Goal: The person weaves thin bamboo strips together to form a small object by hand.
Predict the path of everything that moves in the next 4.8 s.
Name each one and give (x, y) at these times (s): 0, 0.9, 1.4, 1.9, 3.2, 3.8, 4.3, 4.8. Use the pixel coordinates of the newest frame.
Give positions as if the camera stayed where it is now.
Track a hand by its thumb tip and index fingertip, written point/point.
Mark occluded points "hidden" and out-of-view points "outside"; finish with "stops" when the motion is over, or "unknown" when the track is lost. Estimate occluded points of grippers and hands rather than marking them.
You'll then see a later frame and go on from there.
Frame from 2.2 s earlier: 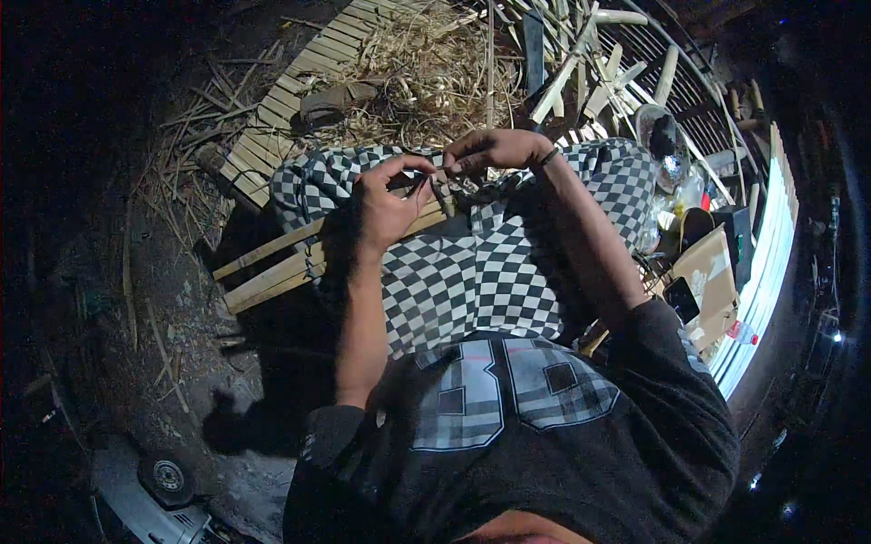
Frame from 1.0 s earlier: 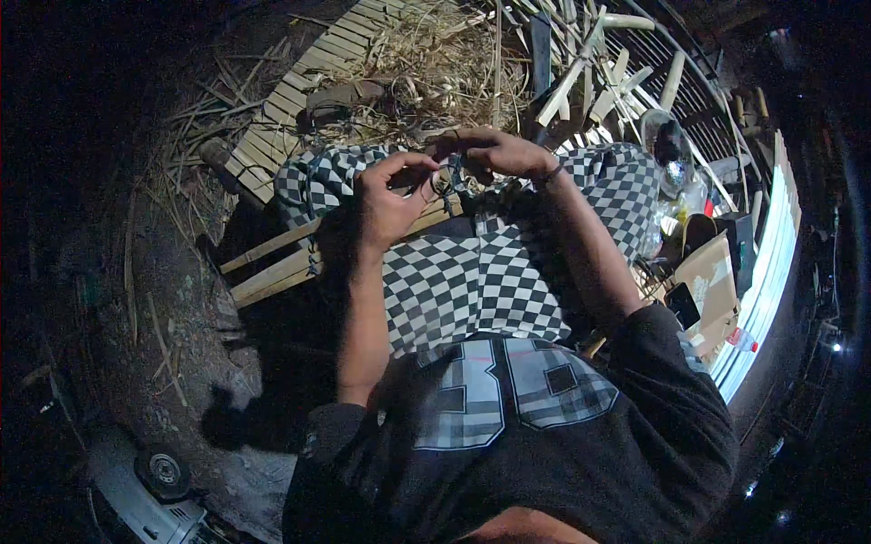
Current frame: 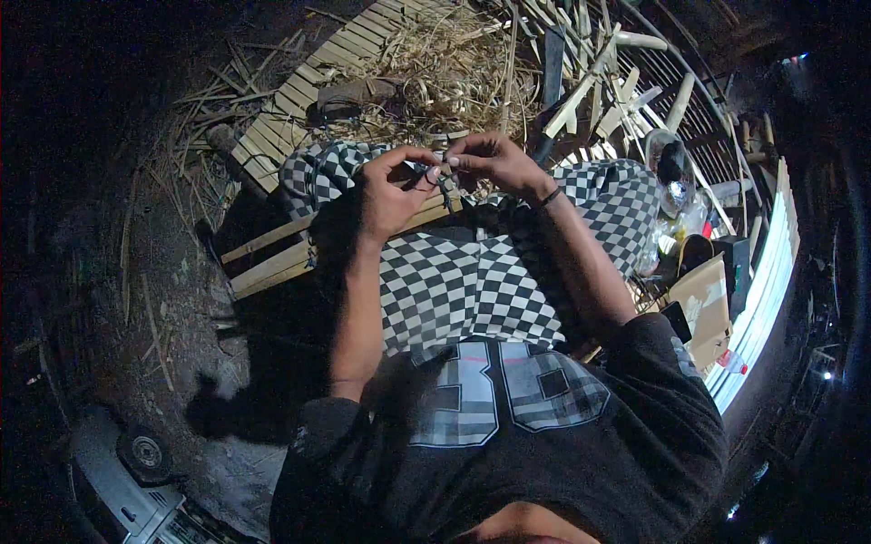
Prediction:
right hand: (450, 156)/(447, 162) (447, 154)/(445, 160) (455, 163)/(447, 164) (448, 153)/(446, 154) (453, 157)/(452, 161) (466, 144)/(463, 150) (454, 175)/(441, 160) (456, 169)/(451, 170)

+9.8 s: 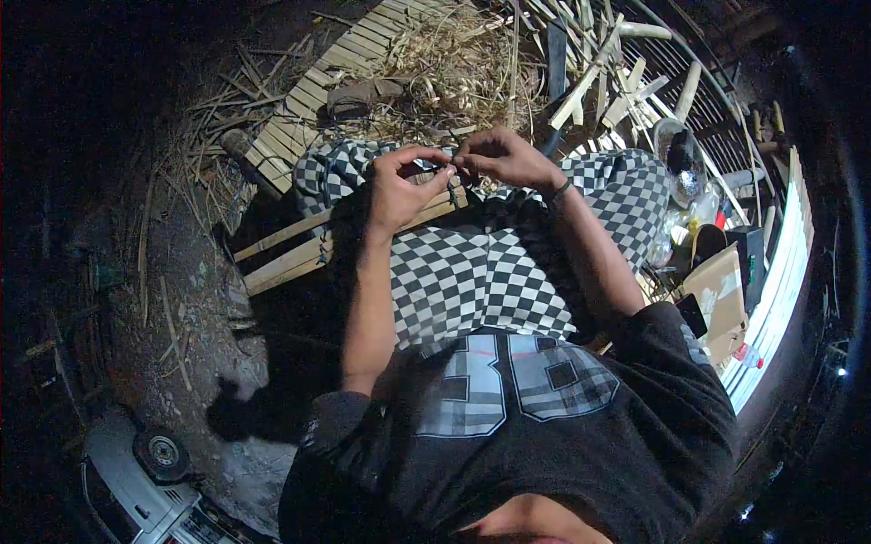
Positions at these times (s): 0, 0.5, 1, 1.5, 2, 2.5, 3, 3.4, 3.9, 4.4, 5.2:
thin dark binding cord: (453, 169) (452, 168) (449, 169) (451, 172) (449, 172) (446, 158) (449, 148) (449, 164) (451, 167) stops
left hand: (450, 170)/(446, 156) (450, 169)/(445, 157) (451, 169)/(444, 155) (452, 168)/(443, 156) (448, 170)/(442, 155) (454, 179)/(446, 155) (457, 181)/(447, 158) (456, 182)/(448, 162) (455, 183)/(440, 153) (456, 185)/(442, 152) (458, 191)/(442, 160)
right hand: (460, 161)/(458, 164) (459, 159)/(456, 163) (451, 160)/(447, 162) (461, 166)/(454, 166) (454, 171)/(451, 171) (444, 135)/(442, 124) (442, 116)/(440, 100) (449, 132)/(436, 110) (458, 159)/(450, 137) (449, 164)/(448, 156) (457, 162)/(451, 146)

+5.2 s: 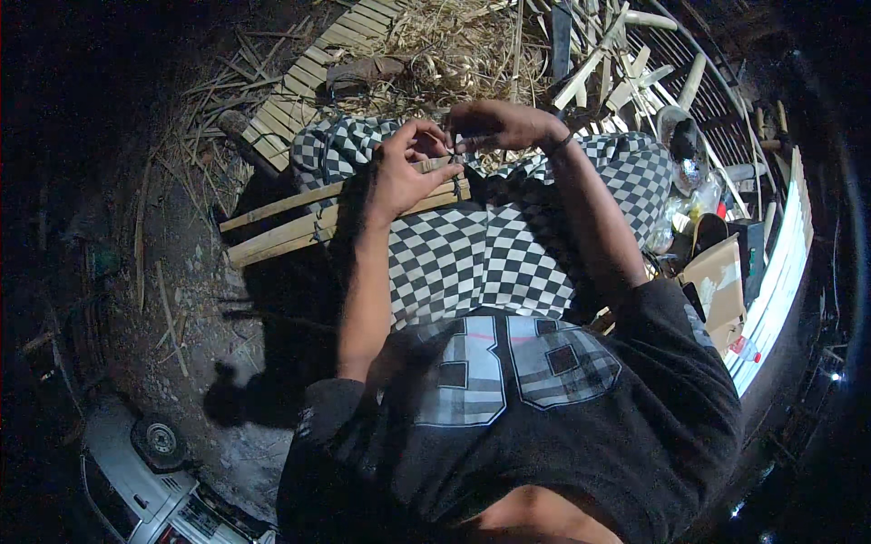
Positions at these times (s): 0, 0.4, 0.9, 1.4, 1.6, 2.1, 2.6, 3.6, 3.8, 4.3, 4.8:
left hand: (462, 166)/(446, 134) (453, 166)/(444, 132) (446, 163)/(436, 145) (445, 154)/(440, 142) (448, 155)/(442, 147) (444, 155)/(439, 146) (438, 162)/(426, 158) (436, 163)/(428, 160) (446, 160)/(439, 155) (454, 160)/(439, 154) (453, 148)/(442, 141)

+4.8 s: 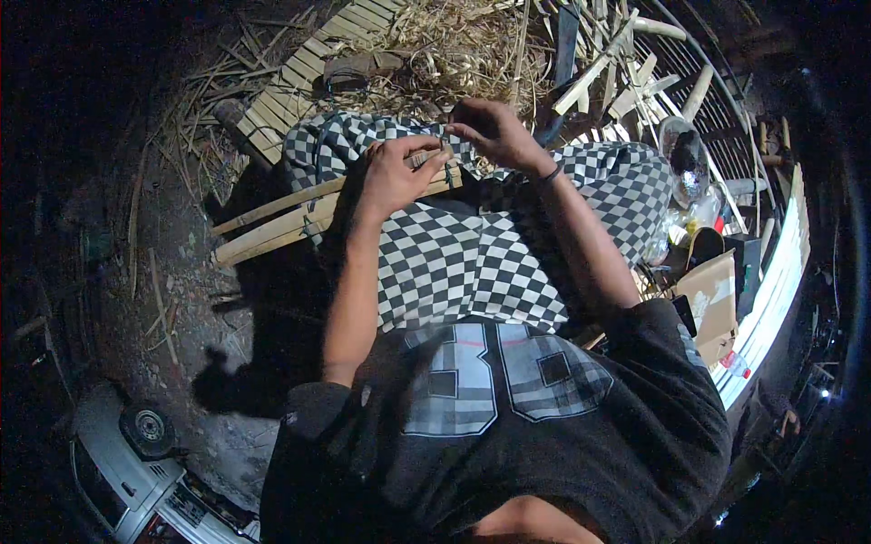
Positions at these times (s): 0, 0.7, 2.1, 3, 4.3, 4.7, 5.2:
left hand: (447, 151)/(436, 142) (452, 154)/(441, 144) (435, 146)/(433, 129) (441, 141)/(426, 132) (430, 126)/(419, 122) stops
right hand: (454, 122)/(456, 111) (450, 132)/(451, 119) (480, 156)/(467, 144) (472, 134)/(463, 117) (461, 145)/(450, 131) (458, 142)/(450, 128) (453, 137)/(456, 124)

